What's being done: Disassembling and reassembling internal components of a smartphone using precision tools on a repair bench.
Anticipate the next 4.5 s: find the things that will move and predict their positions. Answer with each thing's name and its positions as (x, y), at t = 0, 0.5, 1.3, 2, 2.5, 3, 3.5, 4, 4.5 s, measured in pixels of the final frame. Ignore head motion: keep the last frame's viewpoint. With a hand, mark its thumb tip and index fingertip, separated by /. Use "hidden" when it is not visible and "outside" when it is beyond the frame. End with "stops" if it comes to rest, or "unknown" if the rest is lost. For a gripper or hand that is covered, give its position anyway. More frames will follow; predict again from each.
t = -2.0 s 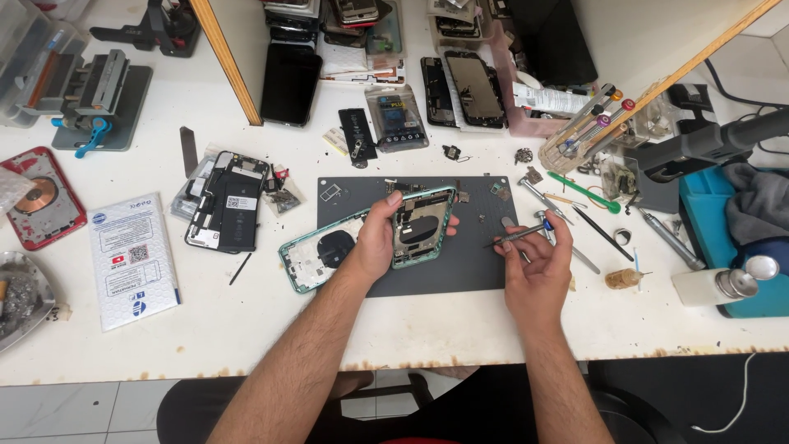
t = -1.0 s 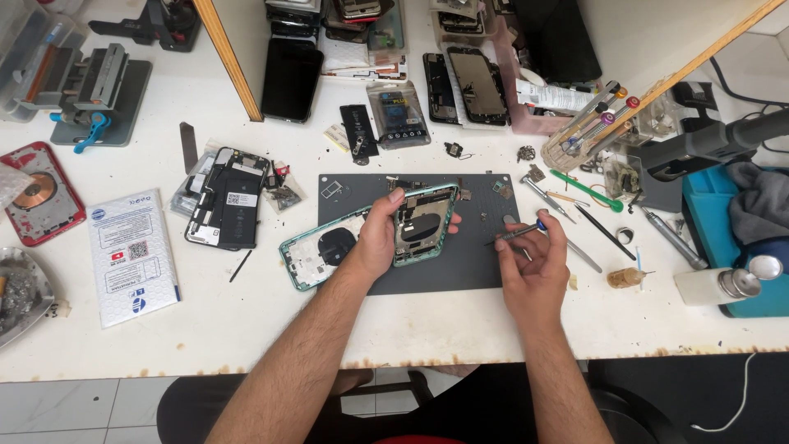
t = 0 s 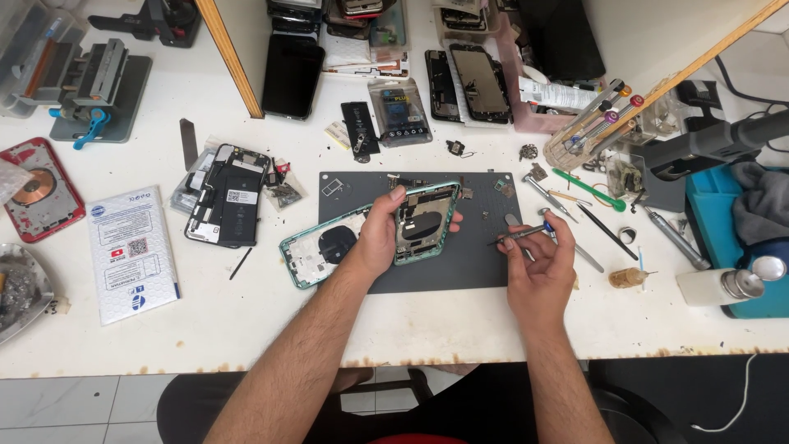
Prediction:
blue-capped precision screwdriver: (524, 232) (466, 239) (438, 240) (437, 241) (436, 237) (438, 238) (436, 237) (438, 236) (441, 242)
left hand: (402, 193)/(452, 201) (412, 196)/(452, 204) (400, 199)/(417, 202) (403, 200)/(413, 208) (403, 211)/(417, 195) (406, 215)/(412, 192) (403, 215)/(417, 196) (405, 214)/(412, 192) (395, 209)/(414, 193)
right hand: (512, 244)/(545, 214) (450, 254)/(484, 212) (431, 252)/(449, 219) (431, 252)/(447, 218) (434, 247)/(443, 217) (439, 247)/(448, 217) (434, 247)/(443, 219) (440, 242)/(442, 217) (440, 249)/(450, 222)

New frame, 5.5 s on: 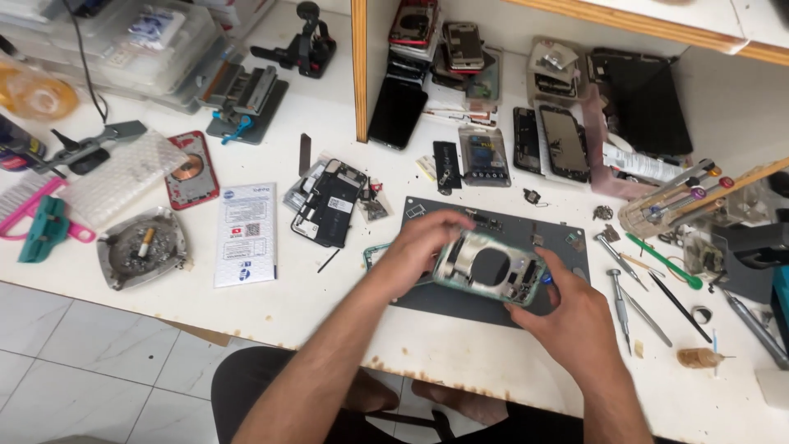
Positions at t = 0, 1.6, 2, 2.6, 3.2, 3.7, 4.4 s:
green phone housing: (489, 268) hidden (258, 248) stops
green phone housing: (380, 257) (380, 257) (380, 257) (380, 257) (405, 262) (422, 260) (457, 279)
blue-capped precision screwdriver: (546, 280) (538, 316) (543, 317) (530, 322) (545, 312) (550, 285) (549, 257)
right hand: (509, 311)/(531, 252) (533, 324)/(528, 305) (538, 322)/(533, 303) (534, 333)/(524, 314) (544, 325)/(539, 306) (529, 280)/(528, 273) (520, 262)/(507, 255)

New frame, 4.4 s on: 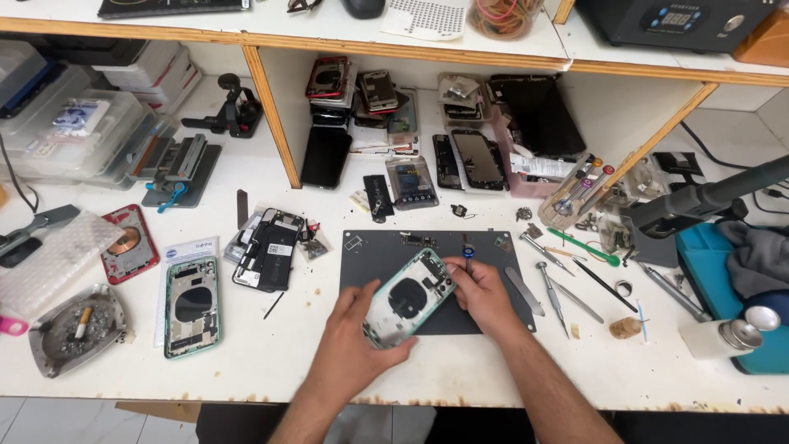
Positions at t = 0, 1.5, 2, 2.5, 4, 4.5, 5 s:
green phone housing: (408, 298) (404, 267) (403, 267) (407, 268) (410, 280) stops
blue-capped precision screwdriver: (469, 259) (562, 269) stops
silver metal tweezers: (578, 301) (563, 292) (534, 325) (531, 323) (436, 241) stops
left hand: (411, 341)/(375, 283) (378, 224)/(428, 246) (375, 225)/(427, 245) (380, 227)/(428, 240) (390, 229)/(395, 228) (393, 229)/(400, 228) (395, 229)/(404, 230)
right hand: (450, 269)/(438, 265) (577, 301)/(571, 296) (548, 342)/(539, 321) (547, 343)/(538, 326) (446, 245)/(444, 236) stops

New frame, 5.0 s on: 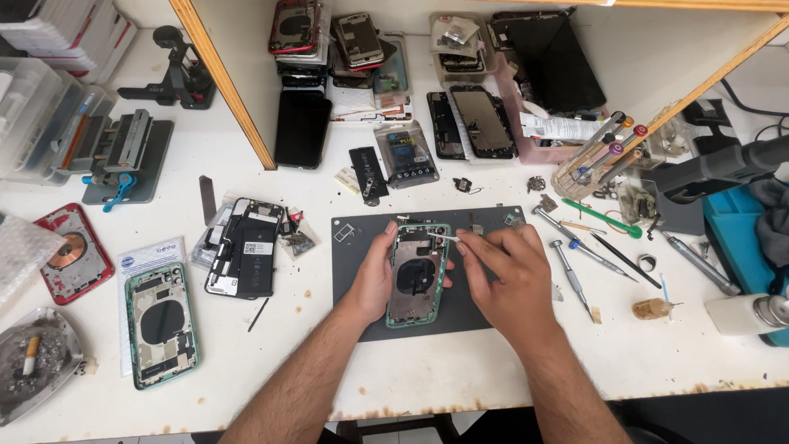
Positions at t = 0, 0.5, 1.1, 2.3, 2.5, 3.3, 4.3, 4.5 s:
silver metal tweezers: (451, 238) (453, 240) (453, 242) (462, 248) stops
left hand: (398, 222)/(407, 217) (400, 223)/(411, 219) (403, 223)/(418, 219) (401, 223)/(425, 219) (404, 224)/(428, 221) (406, 225)/(435, 222) (407, 228)/(436, 223) (396, 227)/(424, 228)

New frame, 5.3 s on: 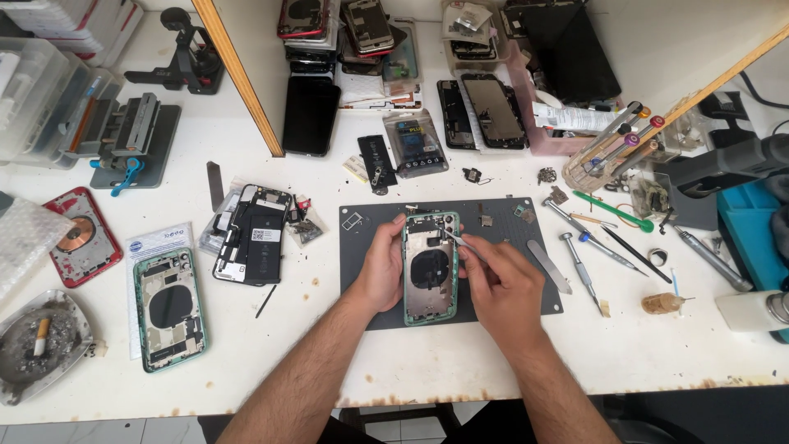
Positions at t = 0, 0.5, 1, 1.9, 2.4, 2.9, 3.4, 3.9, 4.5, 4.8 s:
left hand: (410, 213)/(453, 220) (404, 209)/(445, 221) (402, 216)/(440, 225) (404, 217)/(437, 230) (403, 217)/(436, 230) (406, 215)/(439, 227) (410, 212)/(452, 215) (411, 211)/(460, 215) (410, 209)/(465, 223) (411, 207)/(464, 226)

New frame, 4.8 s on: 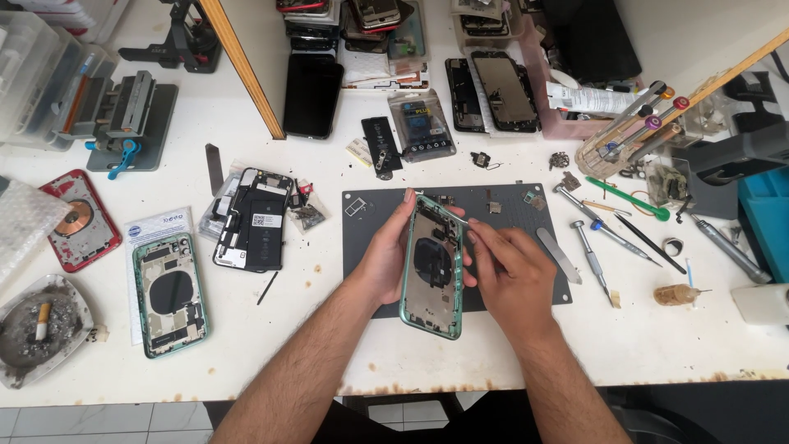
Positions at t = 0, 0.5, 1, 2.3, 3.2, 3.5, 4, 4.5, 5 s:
green phone housing: (433, 265) (433, 266) (432, 267) (432, 263) (429, 251) (435, 254) (442, 256) (441, 256) (430, 247)
silver metal tweezers: (464, 222) (463, 220) (463, 221) (464, 226) (459, 233) (458, 235) (460, 236) (460, 235) (459, 242)
left hand: (415, 193)/(472, 214) (412, 193)/(469, 219) (414, 194)/(471, 221) (417, 197)/(474, 201) (386, 195)/(435, 176) (395, 195)/(436, 180) (401, 200)/(436, 182) (402, 202)/(434, 182) (392, 201)/(438, 176)
right hand: (478, 237)/(472, 221) (480, 235)/(473, 220) (481, 235)/(474, 220) (478, 239)/(473, 224) (468, 245)/(463, 230) (467, 246)/(461, 234) stops

